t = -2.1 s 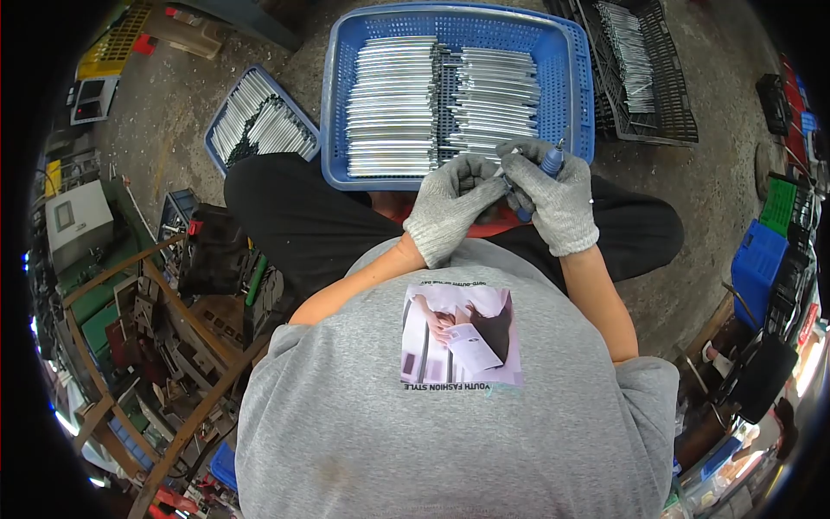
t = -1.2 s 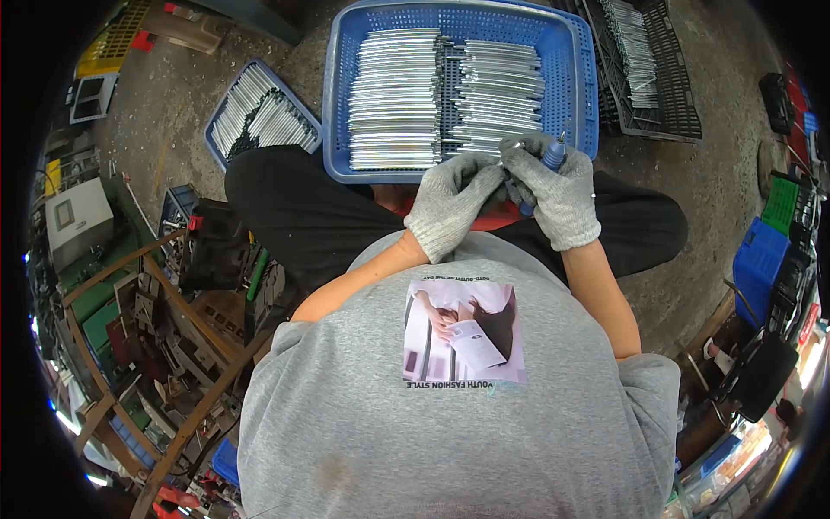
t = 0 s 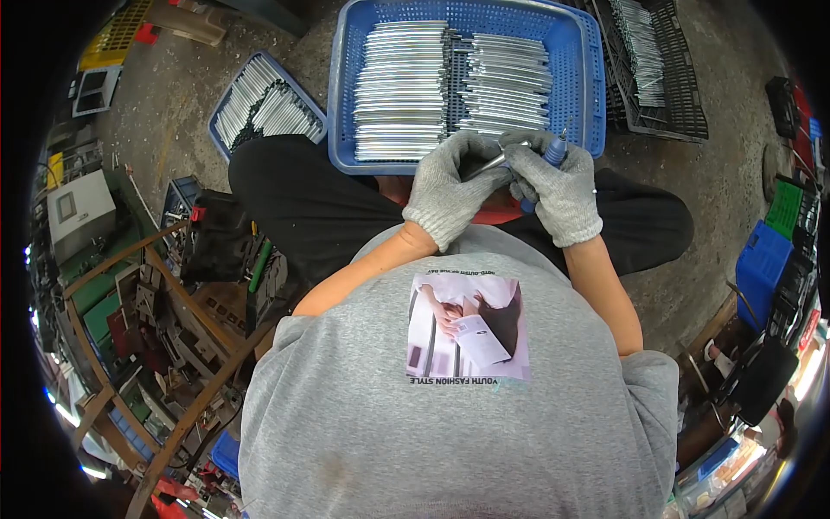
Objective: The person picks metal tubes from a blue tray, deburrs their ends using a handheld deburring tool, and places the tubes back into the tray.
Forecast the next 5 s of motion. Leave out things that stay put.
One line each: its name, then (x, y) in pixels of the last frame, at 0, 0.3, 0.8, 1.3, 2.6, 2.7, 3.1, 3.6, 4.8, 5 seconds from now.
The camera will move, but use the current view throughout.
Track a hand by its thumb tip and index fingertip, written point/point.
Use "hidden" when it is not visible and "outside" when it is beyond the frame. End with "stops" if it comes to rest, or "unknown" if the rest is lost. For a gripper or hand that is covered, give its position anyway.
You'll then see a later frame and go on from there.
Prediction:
blue-handled deburring tool: (549, 163) (564, 157) (564, 156) (582, 148) (500, 155) (500, 153) (503, 166) (502, 186) (501, 184) (496, 192)
silver metal tube: (492, 163) (498, 155) (500, 159) (531, 120) hidden hidden hidden hidden hidden hidden
bunch of silver metal tubes: hidden hidden hidden (401, 149) (408, 154) (418, 169) (422, 179) (429, 184) (437, 196) (435, 195)
left hand: (506, 171)/(495, 152) (422, 152)/(414, 132) (408, 151)/(403, 129) (415, 151)/(410, 132) (431, 166)/(439, 146) (444, 180)/(449, 164) (441, 185)/(447, 172) (435, 187)/(447, 169) (452, 204)/(458, 176) (453, 206)/(457, 175)
right hand: (508, 150)/(504, 141) (535, 130)/(536, 130) (532, 133)/(535, 133) (572, 113)/(573, 115) (494, 162)/(494, 138) (493, 164)/(492, 146) (501, 172)/(499, 153) (504, 189)/(503, 178) (505, 186)/(507, 184) (498, 194)/(502, 196)

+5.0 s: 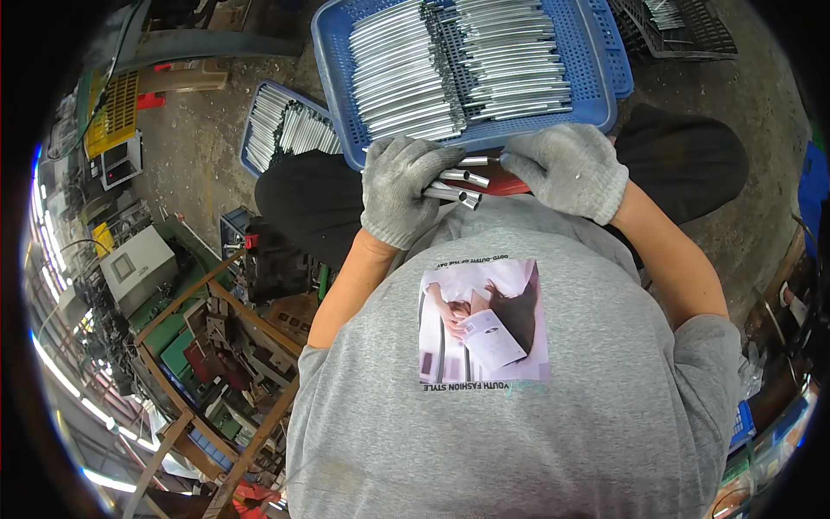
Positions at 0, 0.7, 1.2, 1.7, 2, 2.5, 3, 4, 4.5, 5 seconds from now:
blue-handled deburring tool: (508, 160) (538, 133) (604, 131) (581, 143) (579, 144) (571, 145) (569, 146) (607, 135) (588, 142) (585, 139)
bunch of silver metal tubes: (442, 179) (456, 154) (518, 102) (492, 130) (497, 142) (499, 151) (497, 152) (523, 107) (517, 126) (515, 137)
left hand: (464, 186)/(460, 152) (464, 150)/(471, 129) (525, 104)/(534, 89) (485, 138)/(507, 118) (487, 153)/(510, 127) (490, 157)/(520, 133) (496, 155)/(520, 131) (536, 115)/(539, 87) (516, 127)/(528, 126) (516, 139)/(539, 124)
right hand: (510, 162)/(518, 161) (536, 131)/(538, 126) (604, 132)/(607, 125) (581, 147)/(586, 143) (578, 147)/(582, 143) (573, 150)/(575, 148) (570, 149)/(573, 143) (608, 137)/(609, 133) (587, 146)/(592, 144) (584, 144)/(590, 143)

